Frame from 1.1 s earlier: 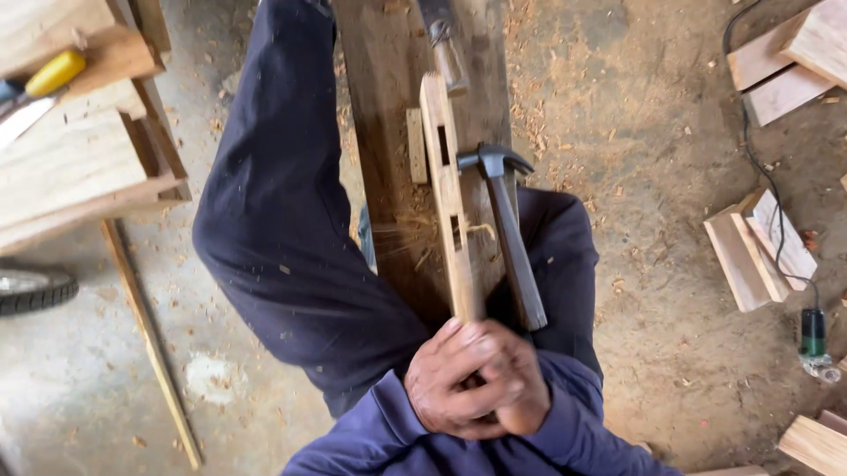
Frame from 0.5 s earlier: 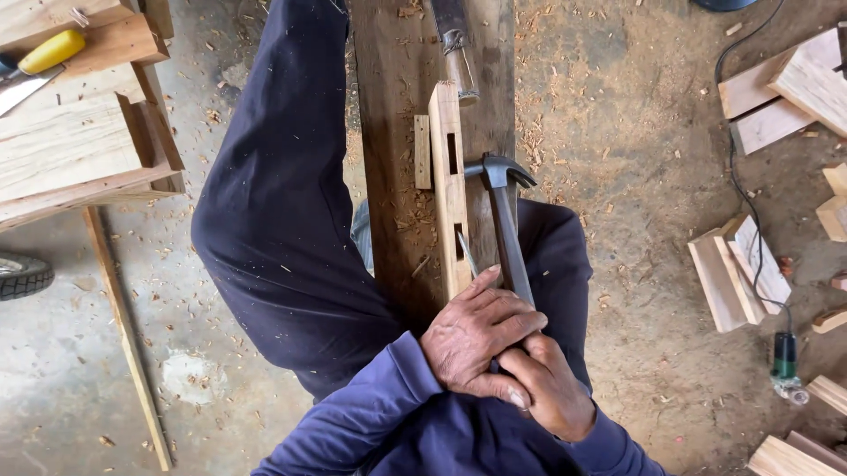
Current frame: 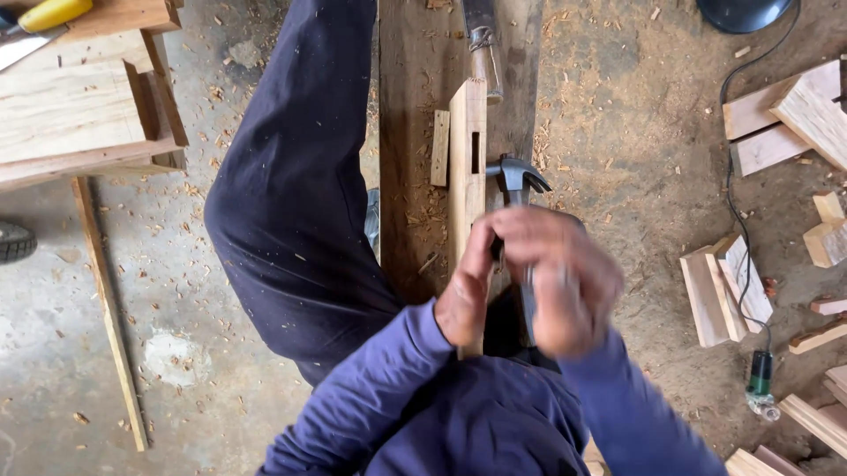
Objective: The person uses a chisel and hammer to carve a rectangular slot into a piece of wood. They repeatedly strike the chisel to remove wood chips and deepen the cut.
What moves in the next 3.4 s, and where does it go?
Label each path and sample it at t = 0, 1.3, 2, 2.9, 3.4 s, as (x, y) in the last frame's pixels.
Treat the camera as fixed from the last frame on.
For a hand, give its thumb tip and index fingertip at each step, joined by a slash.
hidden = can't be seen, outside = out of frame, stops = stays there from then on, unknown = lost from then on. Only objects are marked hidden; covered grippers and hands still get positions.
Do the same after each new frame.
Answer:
chisel with reddish-brown handle: (500, 247) (484, 185) (547, 180) (564, 395) (603, 311)
left hand: (464, 275)/(509, 211) (347, 237)/(371, 175) (392, 257)/(395, 192) (465, 348)/(470, 299) (376, 263)/(335, 225)
right hand: (540, 264)/(507, 250) (512, 74)/(493, 128) outside/(597, 97) (540, 364)/(516, 336) (553, 274)/(555, 267)

